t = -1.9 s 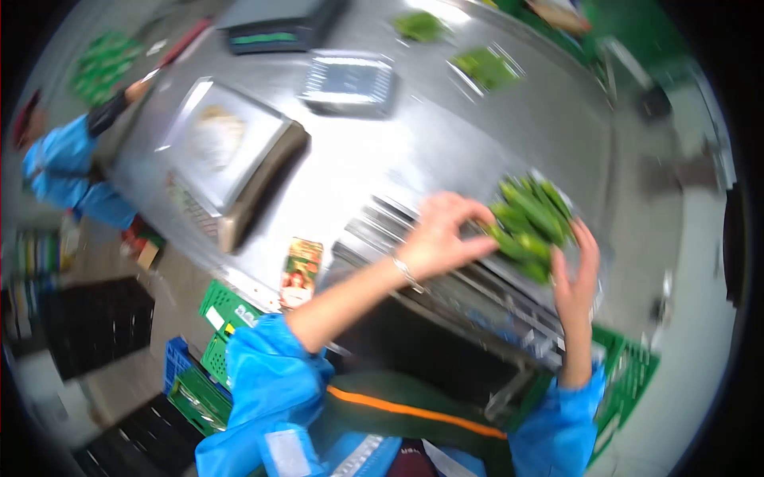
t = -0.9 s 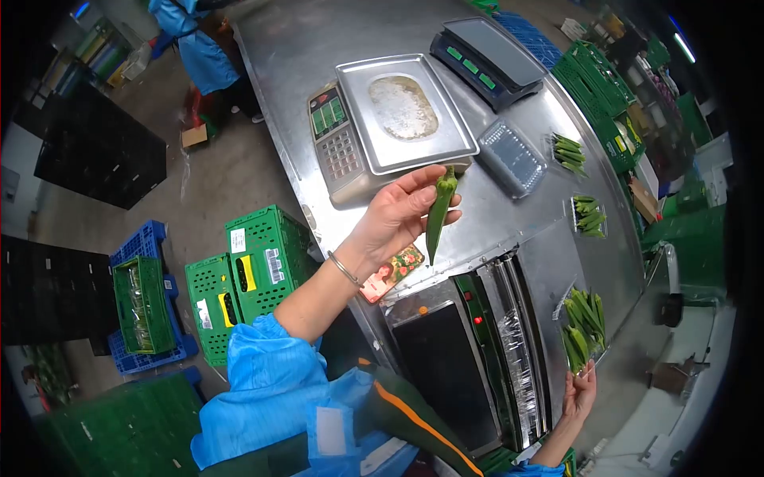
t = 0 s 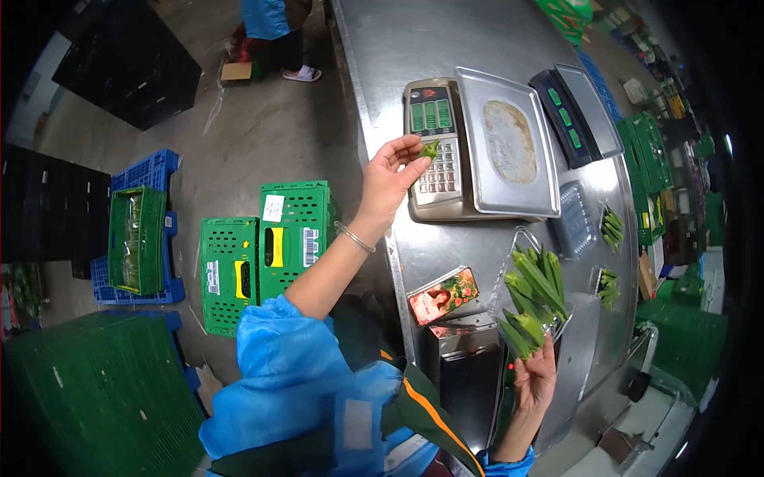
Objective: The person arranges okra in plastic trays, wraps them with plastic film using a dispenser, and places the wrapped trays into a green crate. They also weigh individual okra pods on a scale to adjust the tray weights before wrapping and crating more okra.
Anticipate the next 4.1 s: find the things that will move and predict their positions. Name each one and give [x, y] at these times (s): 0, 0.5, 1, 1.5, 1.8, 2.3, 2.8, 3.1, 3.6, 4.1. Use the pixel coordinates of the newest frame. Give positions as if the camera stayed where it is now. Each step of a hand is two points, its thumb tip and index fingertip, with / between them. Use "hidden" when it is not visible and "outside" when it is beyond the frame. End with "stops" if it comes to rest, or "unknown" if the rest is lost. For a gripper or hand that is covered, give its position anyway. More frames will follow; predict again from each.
clear plastic tray of okra: [532, 295] [469, 257] [468, 243] [506, 227] [522, 213] [520, 178] [522, 182] [520, 183] [513, 179] [510, 174]
dark green okra pod: [426, 151] [361, 130] [339, 121] [352, 96] [354, 79] [354, 103] [360, 109] [362, 106] [360, 102] [352, 110]
left hand: [428, 162]/[417, 141] [365, 139]/[355, 125] [338, 131]/[327, 115] [348, 84]/[346, 76] [354, 87]/[344, 68] [357, 110]/[350, 90] [365, 118]/[360, 97] [364, 115]/[357, 97] [363, 109]/[357, 93] [354, 114]/[349, 106]
right hand: [531, 361]/[544, 329] [478, 320]/[492, 287] [474, 310]/[490, 272] [500, 301]/[517, 267] [515, 281]/[526, 249] [515, 230]/[530, 216] [512, 233]/[529, 221] [509, 233]/[526, 221] [511, 229]/[523, 217] [398, 297]/[392, 295]

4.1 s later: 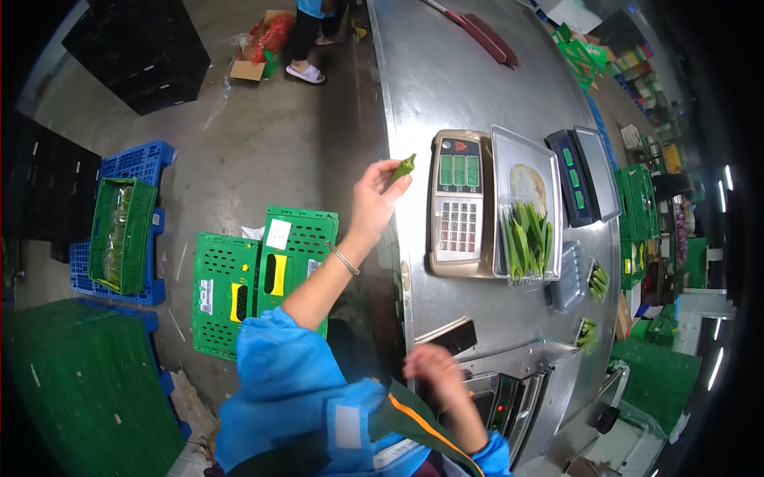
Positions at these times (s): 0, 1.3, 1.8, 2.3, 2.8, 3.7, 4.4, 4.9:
clear plastic tray of okra: [526, 240] [526, 240] [526, 240] [526, 240] [526, 240] [526, 240] [578, 294] [544, 424]
dark green okra pod: [402, 169] [414, 143] [411, 150] [412, 161] [447, 180] [447, 180] hidden hidden
light green okra pod: hidden outside outside outside [458, 248] [543, 217] hidden hidden
left hand: [407, 178]/[401, 165] [421, 144]/[416, 130] [418, 150]/[409, 139] [419, 176]/[404, 154] [462, 260]/[469, 242] [532, 219]/[537, 211] [581, 264]/[584, 254] [552, 413]/[558, 408]
right hand: [423, 358]/[415, 354] [385, 398]/[378, 398] [398, 390]/[390, 387] [401, 381]/[395, 377] [408, 376]/[402, 371] [531, 285]/[528, 282] [572, 346]/[573, 334] [527, 454]/[526, 452]

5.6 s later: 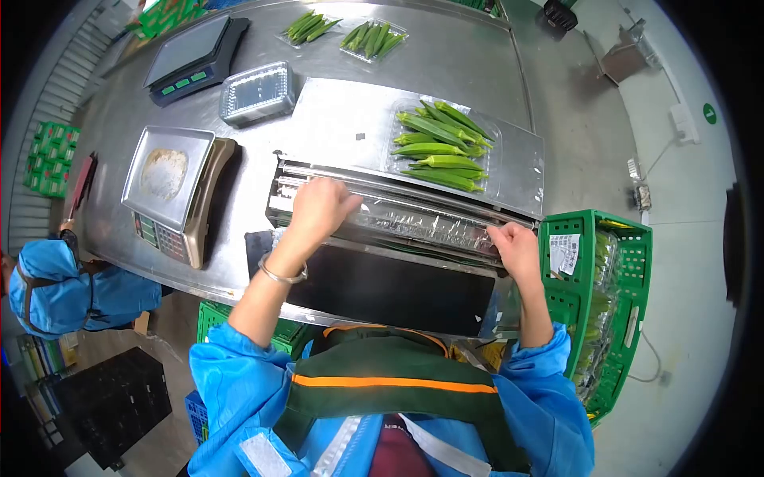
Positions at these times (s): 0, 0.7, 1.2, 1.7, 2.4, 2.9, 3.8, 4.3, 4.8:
clear plastic tray of okra: [442, 145] [442, 145] [431, 206] [402, 284] [387, 342] [630, 294] hidden hidden hidden
clear plastic tray of okra: [372, 39] [372, 39] [372, 39] [372, 39] [372, 39] [372, 39] [372, 39] [386, 60] [392, 60]
clear plastic wrapping film: [420, 223] [438, 148] [415, 203] [438, 224] stops
left hand: [359, 202]/[342, 206] [408, 87]/[414, 94] [341, 150]/[349, 161] [335, 249]/[337, 263] [388, 346]/[393, 340] [510, 249]/[513, 238] [341, 79]/[338, 85] [333, 65]/[336, 68] [354, 47]/[354, 42]
right hand: [491, 231]/[499, 244] [481, 105]/[473, 107] [553, 208]/[508, 213] [474, 306]/[471, 301] [424, 376]/[423, 356] [657, 308]/[649, 304] [404, 57]/[407, 63] [420, 67]/[420, 67] [416, 76]/[416, 79]

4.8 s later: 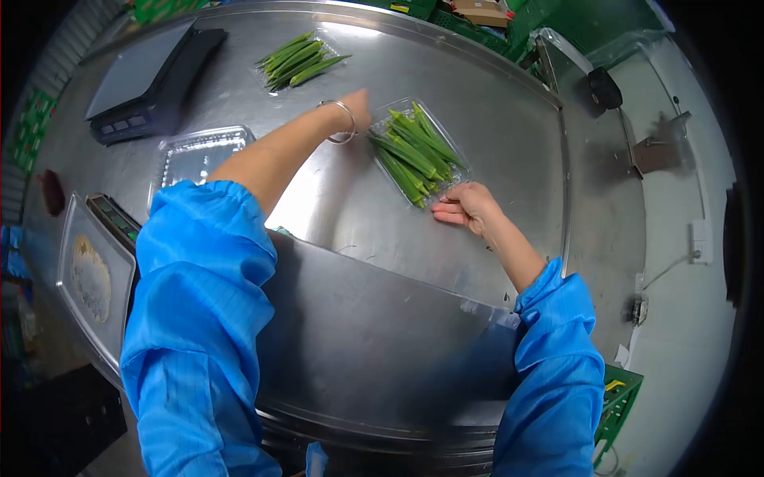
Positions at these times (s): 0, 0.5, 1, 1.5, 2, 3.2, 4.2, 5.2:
clear plastic tray of okra: [417, 153] [492, 235] [476, 475] [476, 475] [477, 394] outside hidden hidden
clear plastic wrapping film: [429, 415] [429, 415] [429, 415] [407, 470] [451, 347] [402, 415] stops
left hand: [361, 117]/[361, 103] [390, 214]/[388, 179] outside/[311, 466] outside [467, 356]/[466, 343] outside outside [127, 335]/[125, 333]
right hand: [448, 192]/[446, 195] [549, 270]/[545, 249] [526, 454]/[535, 445] outside [563, 363]/[539, 351] outside [604, 456]/[603, 454] [289, 118]/[286, 109]

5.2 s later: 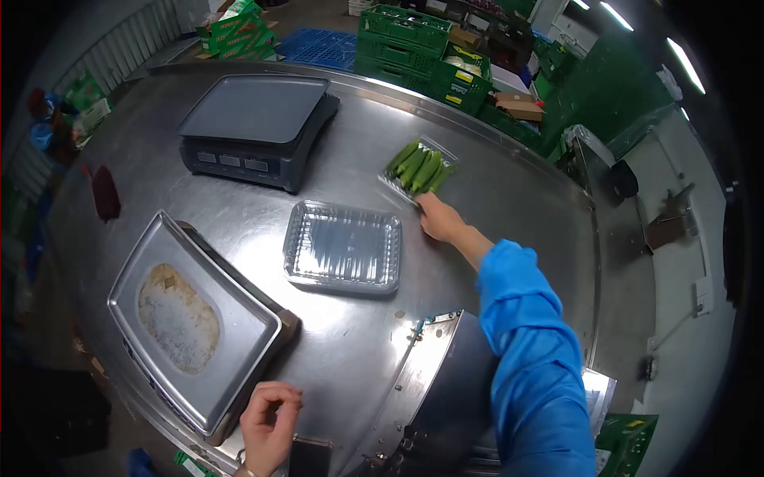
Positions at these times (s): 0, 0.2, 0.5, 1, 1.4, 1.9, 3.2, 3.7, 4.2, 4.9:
clear plastic tray of okra: [419, 168] [443, 219] [474, 265] [560, 276] [570, 441] [574, 450] outside outside outside outside
clear plastic wrapping film: [487, 459] [487, 459] [487, 459] [487, 459] [487, 459] [496, 468] outside [498, 453] stops
left hand: [296, 402]/[294, 399] [353, 364]/[355, 357] [435, 265]/[427, 249] [512, 293]/[510, 265] [509, 465]/[515, 443] outside outside outside outside outside
right hand: [426, 215]/[420, 205] [488, 247]/[483, 238] [517, 271]/[513, 266] [584, 306]/[582, 294] [589, 450]/[590, 439] outside outside outside unknown

